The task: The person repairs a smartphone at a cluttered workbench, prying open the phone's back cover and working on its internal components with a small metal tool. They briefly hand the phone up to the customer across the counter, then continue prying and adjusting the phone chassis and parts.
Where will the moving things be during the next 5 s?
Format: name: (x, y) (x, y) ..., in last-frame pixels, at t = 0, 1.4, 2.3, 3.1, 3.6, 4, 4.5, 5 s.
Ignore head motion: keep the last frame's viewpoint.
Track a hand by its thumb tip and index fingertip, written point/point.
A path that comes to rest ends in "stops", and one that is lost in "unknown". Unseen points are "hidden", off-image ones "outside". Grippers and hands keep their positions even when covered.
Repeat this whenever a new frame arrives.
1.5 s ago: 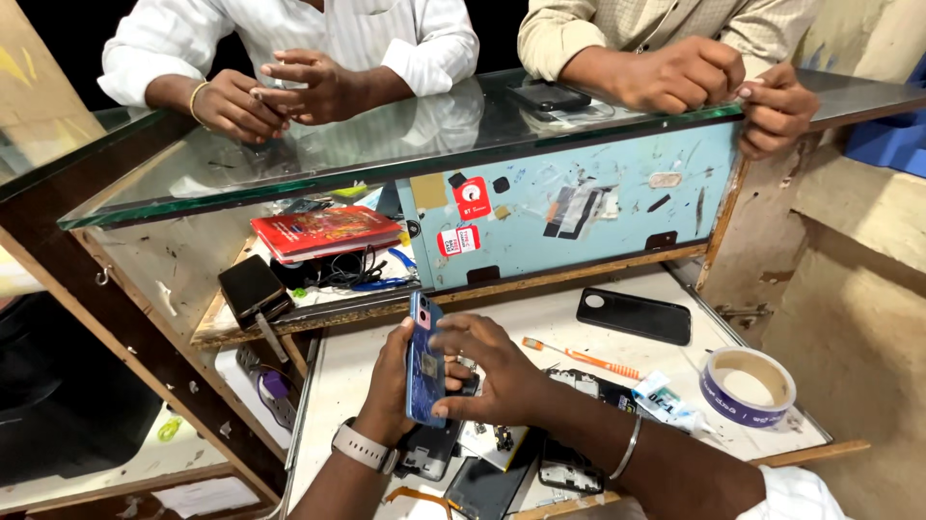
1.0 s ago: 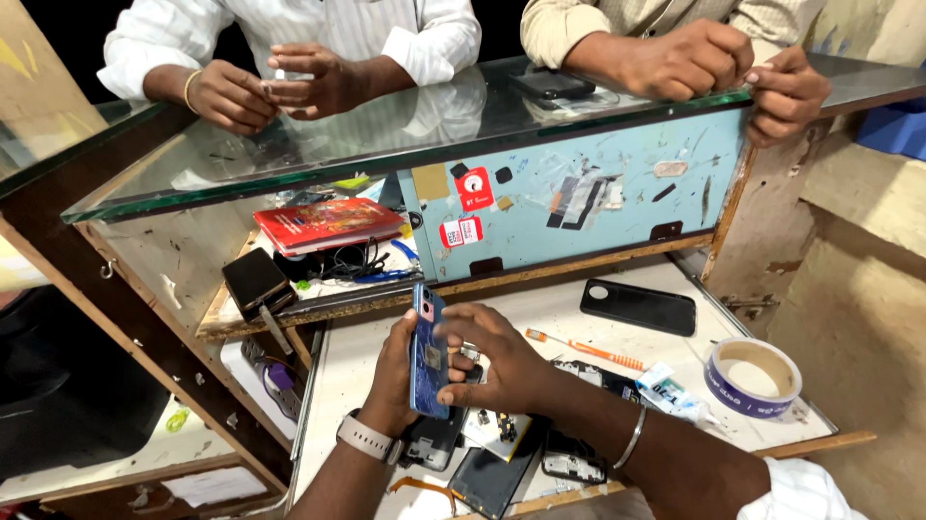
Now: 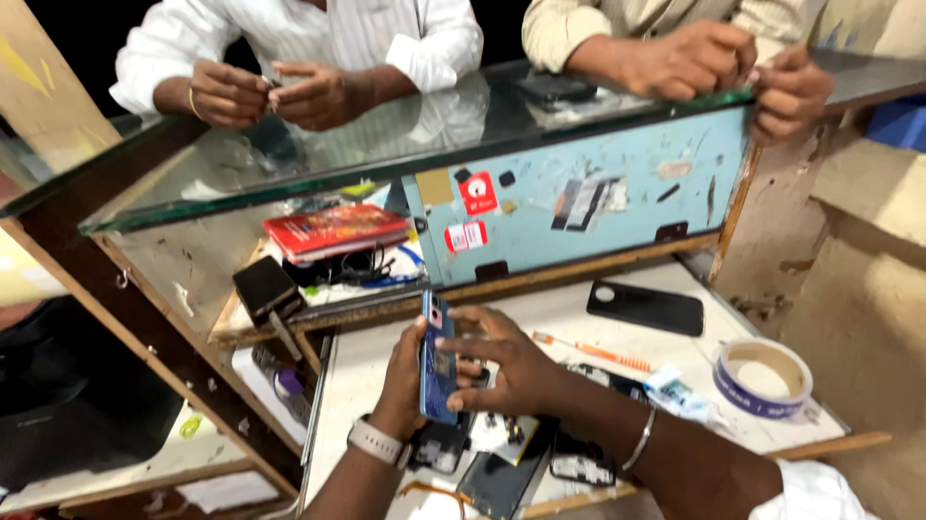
blue smartphone: (437, 360) (448, 356) (452, 357) (450, 356) (457, 356) (462, 355) (451, 352) (453, 356)
left hand: (418, 317)/(457, 323) (431, 316)/(465, 323) (435, 318)/(469, 325) (435, 319)/(469, 327) (433, 318)/(482, 324) (439, 318)/(485, 322) (426, 313)/(474, 320) (430, 319)/(470, 325)
right hand: (455, 412)/(440, 349) (468, 406)/(456, 359) (471, 410)/(461, 359) (473, 413)/(462, 357) (501, 327)/(508, 291) (492, 299)/(524, 235) (463, 350)/(478, 298) (511, 325)/(508, 326)

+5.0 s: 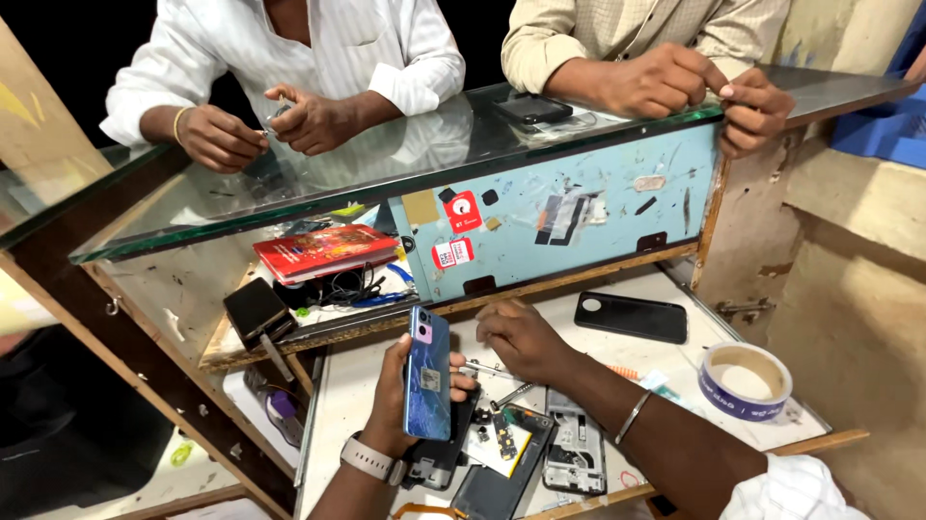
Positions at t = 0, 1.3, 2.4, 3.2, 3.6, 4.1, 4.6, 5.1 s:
right hand: (489, 339)/(485, 340) (477, 365)/(470, 353) (475, 371)/(486, 360) (478, 339)/(512, 252) (454, 417)/(446, 310) (446, 419)/(437, 323) (437, 450)/(407, 355) (440, 387)/(444, 321)

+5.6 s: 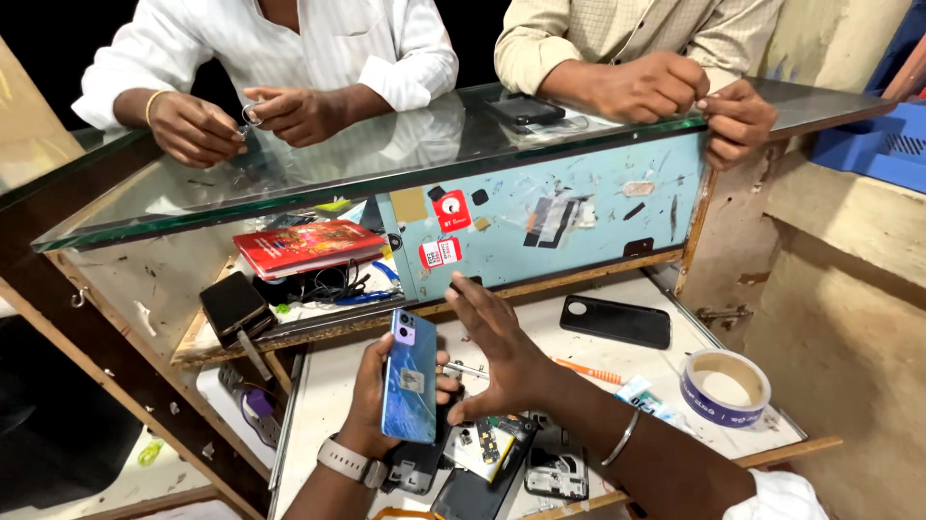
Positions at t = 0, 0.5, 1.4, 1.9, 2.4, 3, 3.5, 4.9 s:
blue smartphone: (411, 377) (423, 386) (428, 382) (431, 377) (423, 379) (408, 372) (408, 374) (396, 367)
left hand: (387, 333)/(436, 339) (402, 344)/(439, 354) (402, 343)/(443, 352) (406, 340)/(449, 343) (398, 342)/(444, 346) (374, 338)/(425, 347) (374, 343)/(421, 348) (359, 335)/(407, 338)
right hand: (453, 414)/(458, 286) (432, 474)/(421, 330) (437, 466)/(425, 329) (429, 417)/(443, 259) (388, 427)/(427, 282) (452, 369)/(457, 344) (454, 373)/(456, 347) (443, 389)/(442, 365)

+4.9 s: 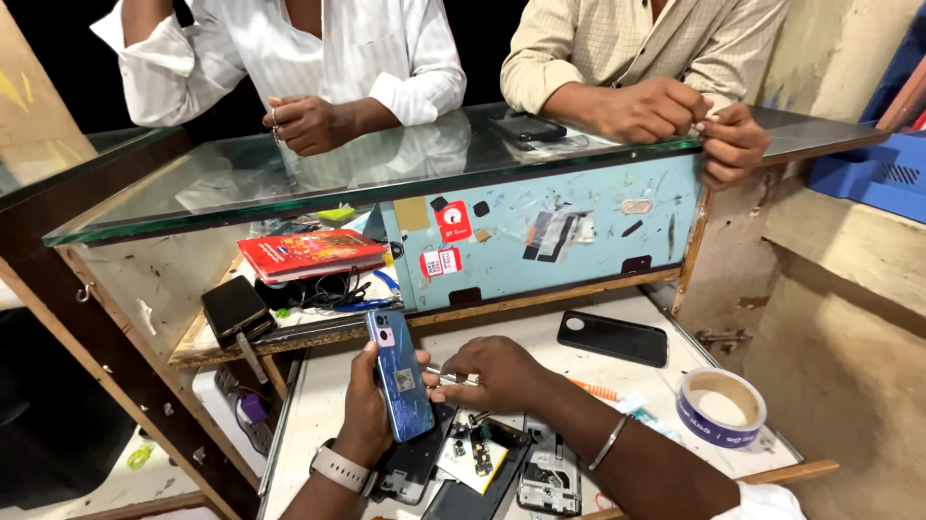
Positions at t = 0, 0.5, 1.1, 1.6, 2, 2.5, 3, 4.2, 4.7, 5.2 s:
blue smartphone: (401, 376) (413, 382) (414, 377) (418, 372) (420, 373) (424, 376) (431, 380) (421, 375) (417, 372) (425, 370)
left hand: (366, 343)/(413, 348) (390, 346)/(422, 347) (389, 342)/(419, 343) (389, 345)/(429, 349) (396, 347)/(425, 332) (407, 347)/(423, 320) (428, 355)/(433, 326) (411, 353)/(415, 326) (410, 351)/(412, 324) (416, 350)/(405, 325)
right hand: (447, 398)/(446, 375) (433, 430)/(434, 309) (430, 464)/(413, 339) (427, 454)/(415, 336) (431, 456)/(419, 336) (435, 448)/(427, 327) (437, 419)/(440, 311) (428, 408)/(448, 301) (437, 437)/(426, 331) (443, 444)/(432, 333)

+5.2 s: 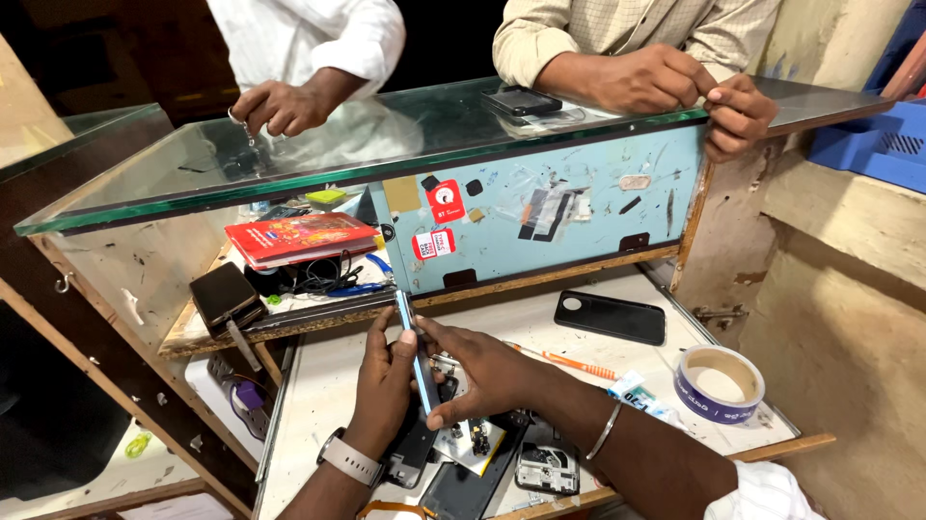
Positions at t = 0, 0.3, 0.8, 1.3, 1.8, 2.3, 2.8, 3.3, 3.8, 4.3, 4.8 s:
blue smartphone: (418, 355) (416, 349) (406, 336) (404, 321) (405, 320) (401, 318) (403, 319) (406, 319) (407, 312) (405, 308) (415, 304)
left hand: (408, 335)/(397, 309) (416, 335)/(388, 308) (388, 320)/(396, 309) (396, 336)/(384, 298) (395, 336)/(380, 287) (394, 332)/(373, 286) (387, 329)/(376, 287) (385, 329)/(380, 289) (385, 338)/(379, 285) (385, 332)/(376, 286) (383, 328)/(389, 290)
right hand: (437, 431)/(424, 317) (436, 427)/(413, 329) (443, 393)/(420, 327) (449, 374)/(430, 300) (450, 375)/(433, 298) (445, 372)/(429, 296) (442, 378)/(430, 295) (447, 377)/(432, 297) (448, 367)/(438, 285) (451, 359)/(438, 297) (444, 365)/(429, 320)

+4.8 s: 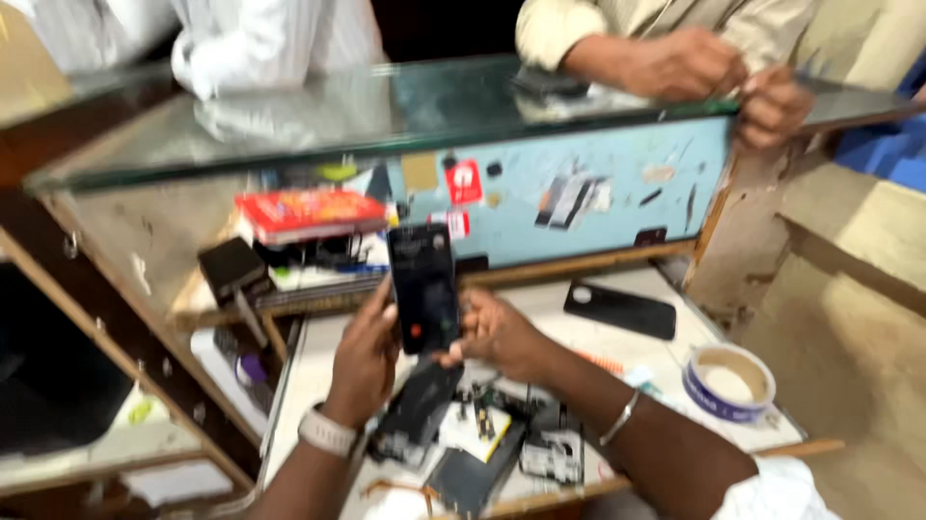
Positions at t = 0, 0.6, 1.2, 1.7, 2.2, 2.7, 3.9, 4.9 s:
blue smartphone: (425, 287) (500, 172) (556, 132) (558, 119) (560, 129) hidden hidden hidden
grey phone display panel: (417, 413) (417, 413) (417, 413) (417, 413) (417, 413) (419, 409) (427, 379) (421, 384)
thin silver metal tool: hidden (467, 350) (467, 350) (467, 350) (467, 350) (467, 350) (492, 321) (495, 324)
left hand: (393, 311)/(400, 272) (399, 304)/(413, 290) (452, 350)/(438, 331) (452, 352)/(436, 335) (442, 355)/(423, 343) (459, 395)/(415, 345) (428, 327)/(429, 316) (429, 333)/(426, 305)
right hand: (452, 350)/(438, 304) (510, 250)/(506, 202) (559, 198)/(559, 164) (603, 160)/(575, 148) (612, 161)/(603, 158) (594, 168)/(570, 159) (459, 327)/(464, 317) (459, 334)/(460, 322)

